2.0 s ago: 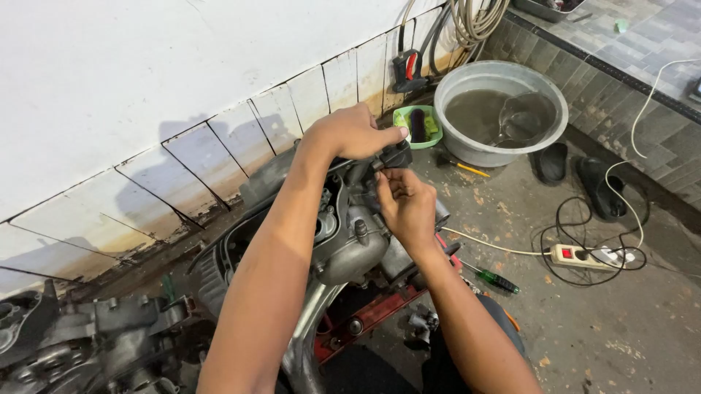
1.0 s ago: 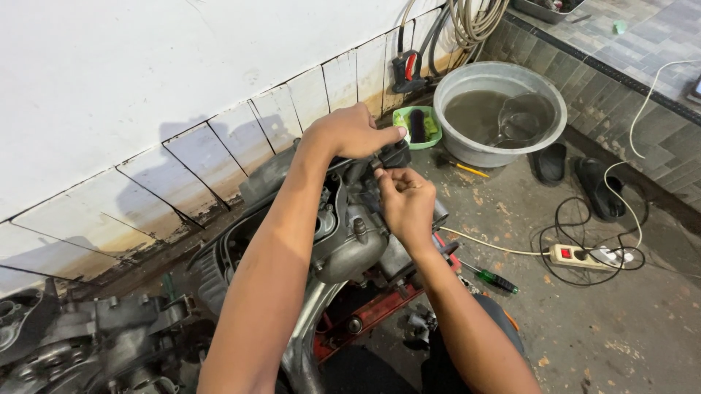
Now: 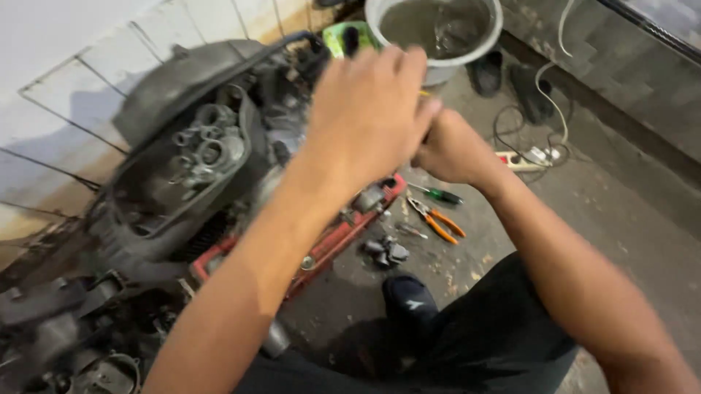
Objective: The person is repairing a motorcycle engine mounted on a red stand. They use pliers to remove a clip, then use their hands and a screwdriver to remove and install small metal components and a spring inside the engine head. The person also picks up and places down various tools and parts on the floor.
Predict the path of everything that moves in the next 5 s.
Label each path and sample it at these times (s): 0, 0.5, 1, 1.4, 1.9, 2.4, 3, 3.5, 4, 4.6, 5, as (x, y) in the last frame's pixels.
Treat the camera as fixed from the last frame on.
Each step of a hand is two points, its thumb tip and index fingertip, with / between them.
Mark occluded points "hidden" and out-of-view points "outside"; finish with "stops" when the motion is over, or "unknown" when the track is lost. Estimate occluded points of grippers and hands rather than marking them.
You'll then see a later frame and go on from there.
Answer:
orange-handled pliers: (435, 221) (435, 221) (437, 197) (442, 191) (509, 123) (392, 169) (340, 112) (341, 94) (349, 91) (326, 97) (303, 102)
left hand: (432, 97)/(410, 65) (442, 210)/(435, 206) (431, 227)/(425, 223) (429, 229)/(422, 223) (450, 209)/(449, 199) (341, 150)/(337, 142) (341, 148)/(345, 124) (299, 64)/(287, 53) (291, 26)/(284, 39) (294, 38)/(295, 69) (297, 38)/(298, 54)
right hand: (402, 136)/(409, 150) (462, 205)/(461, 209) (431, 223)/(436, 212) (432, 222)/(443, 212) (461, 141)/(465, 140) (388, 183)/(385, 155) (362, 170)/(358, 151) (363, 166)/(362, 141) (365, 161)/(360, 138) (356, 169)/(357, 146) (354, 168)/(358, 142)

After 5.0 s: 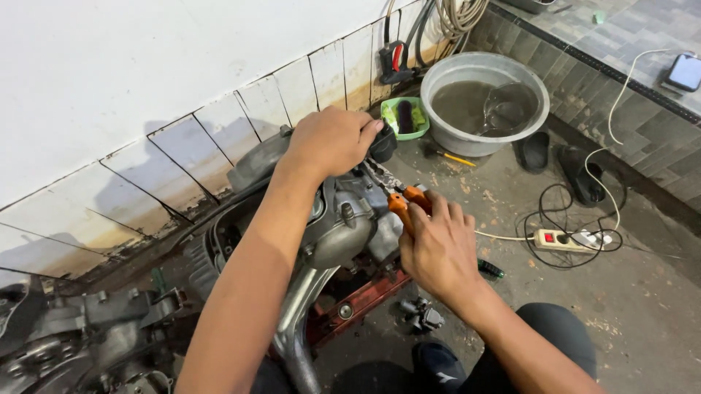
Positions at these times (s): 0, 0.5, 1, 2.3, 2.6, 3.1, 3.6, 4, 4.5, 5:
left hand: (371, 122)/(367, 132) (357, 186)/(338, 136) (355, 185)/(346, 142) stops
right hand: (404, 234)/(410, 210) (404, 230)/(409, 209) (404, 237)/(410, 217) (418, 237)/(421, 215) (415, 237)/(415, 215) (405, 240)/(413, 226) (415, 223)/(396, 220) (419, 239)/(425, 230) (413, 235)/(417, 220) (401, 238)/(413, 232)

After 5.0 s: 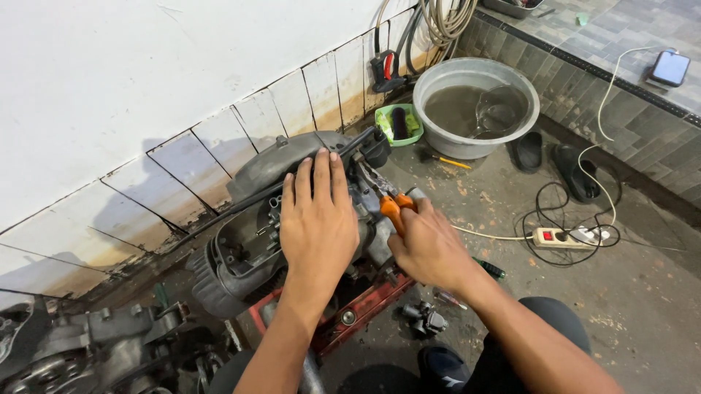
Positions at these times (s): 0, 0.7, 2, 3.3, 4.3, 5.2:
orange-handled pliers: (391, 204) (392, 204) (396, 207) (482, 263) (469, 285) (469, 285)
left hand: (347, 193)/(335, 153) (346, 192)/(335, 152) (347, 190)/(336, 150) (467, 274)/(472, 257) (470, 292)/(475, 272) (299, 329)/(304, 317)
right hand: (393, 242)/(405, 236) (395, 234)/(392, 243) (406, 219)/(384, 218) (484, 280)/(493, 278) (492, 244)/(491, 247) (337, 305)/(337, 298)

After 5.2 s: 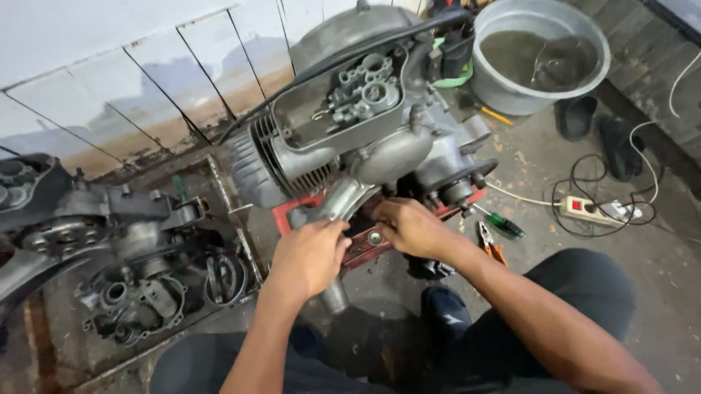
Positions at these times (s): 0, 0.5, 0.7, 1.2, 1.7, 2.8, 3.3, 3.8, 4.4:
round silver metal cap: (375, 236) (375, 236) (375, 236) (372, 226) (364, 221) (350, 210) (353, 218) (336, 112) hidden
small round carburetor filter: hidden hidden hidden hidden hidden hidden hidden (403, 98) (384, 66)
left hand: (343, 242)/(345, 233) (344, 233)/(342, 223) (347, 231)/(348, 221) (355, 224)/(360, 216) (357, 224)/(360, 218) (343, 213)/(341, 209) (342, 220)/(362, 209) (325, 107)/(338, 90) (349, 75)/(362, 62)
right hand: (379, 229)/(380, 222) (381, 239)/(380, 225) (382, 234)/(379, 225) (384, 227)/(376, 219) (375, 222)/(370, 213) (356, 246)/(353, 240) (378, 228)/(367, 220) (414, 112)/(401, 76) (389, 84)/(384, 55)

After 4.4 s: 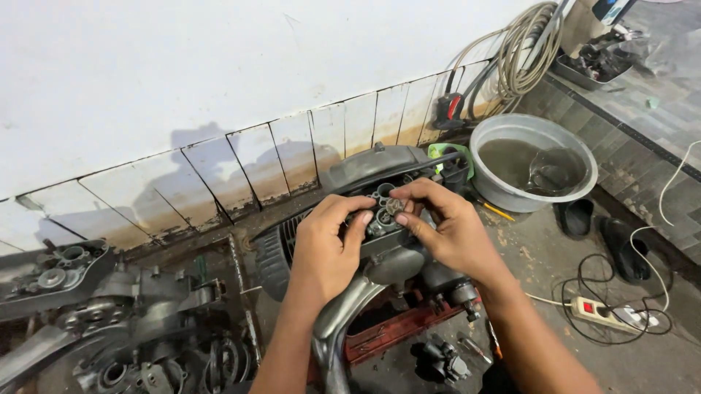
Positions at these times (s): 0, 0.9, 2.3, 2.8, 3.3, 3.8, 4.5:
small round carburetor filter: (393, 206) (390, 218) stops
left hand: (364, 213)/(376, 204) (374, 221)/(380, 213) (377, 226)/(384, 217) (377, 229)/(382, 219) (377, 229)/(382, 222) (377, 230)/(380, 222) (368, 234)/(384, 228)
right hand: (397, 219)/(393, 198) (402, 214)/(395, 212) (395, 216)/(393, 207) (392, 215)/(389, 211) (391, 218)/(389, 218) (398, 214)/(389, 211) (399, 223)/(392, 219)

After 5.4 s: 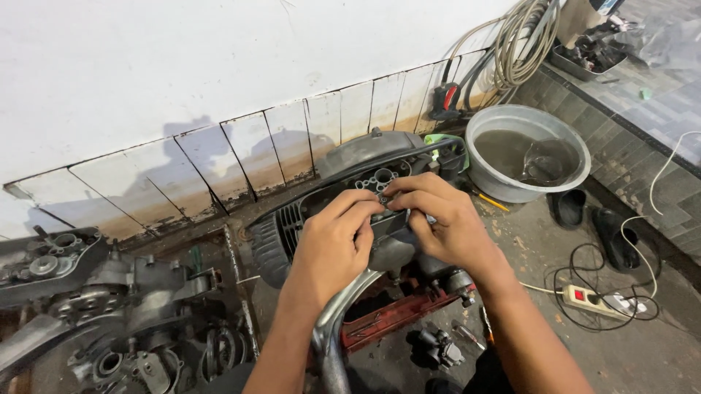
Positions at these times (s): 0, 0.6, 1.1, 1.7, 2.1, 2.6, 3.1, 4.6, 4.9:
round silver metal cap: hidden (339, 277) (342, 299) (352, 303) (354, 301) (356, 301) (369, 295) (385, 284) (385, 272)
small metal screw: hidden hidden hidden hidden hidden hidden (384, 296) (391, 291) (387, 281)
left hand: (365, 216)/(383, 212) (365, 275)/(364, 269) (348, 301)/(362, 294) (345, 302)/(363, 295) (349, 298)/(365, 295) (347, 303)/(370, 292) (362, 294)/(366, 279) (374, 284)/(374, 273) (373, 279)/(377, 267)
right hand: (411, 202)/(391, 210) (411, 259)/(402, 261) (371, 327)/(366, 326) (382, 316)/(377, 318) (394, 324)/(374, 318) (386, 318)/(376, 317) (391, 304)/(392, 291) (390, 297)/(386, 277) (398, 287)/(388, 265)

